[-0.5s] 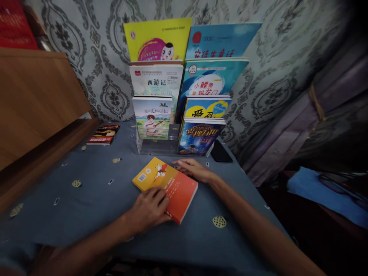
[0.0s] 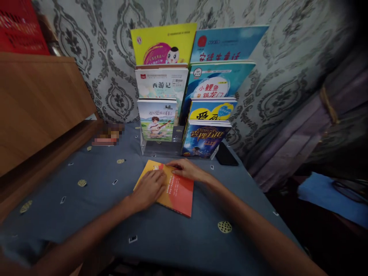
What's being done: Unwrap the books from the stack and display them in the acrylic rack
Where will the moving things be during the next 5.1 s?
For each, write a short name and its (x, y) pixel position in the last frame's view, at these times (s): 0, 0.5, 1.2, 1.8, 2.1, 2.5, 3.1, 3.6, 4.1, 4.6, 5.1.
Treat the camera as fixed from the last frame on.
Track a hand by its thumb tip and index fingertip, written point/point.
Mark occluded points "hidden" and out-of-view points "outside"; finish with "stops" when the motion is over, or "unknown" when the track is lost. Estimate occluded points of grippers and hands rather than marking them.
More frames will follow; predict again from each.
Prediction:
orange and yellow book: (166, 187) (168, 187) (166, 187) (163, 187) (153, 178) stops
left hand: (166, 185)/(167, 179) (155, 175)/(158, 166) (156, 175)/(158, 167) (149, 176)/(155, 172) (143, 161)/(144, 161) (148, 163)/(149, 163) (151, 165)/(155, 160) (160, 197)/(170, 192) (159, 204)/(170, 197) (144, 178)/(148, 174) (144, 178)/(148, 173)
right hand: (173, 171)/(165, 166) (158, 187)/(158, 172) (175, 188)/(181, 170) (173, 206)/(178, 190) (163, 206)/(163, 192) (160, 180)/(160, 173) (166, 167)/(165, 158) (166, 168)/(165, 158) (166, 172)/(164, 162) (166, 189)/(162, 176) (161, 197)/(160, 178)

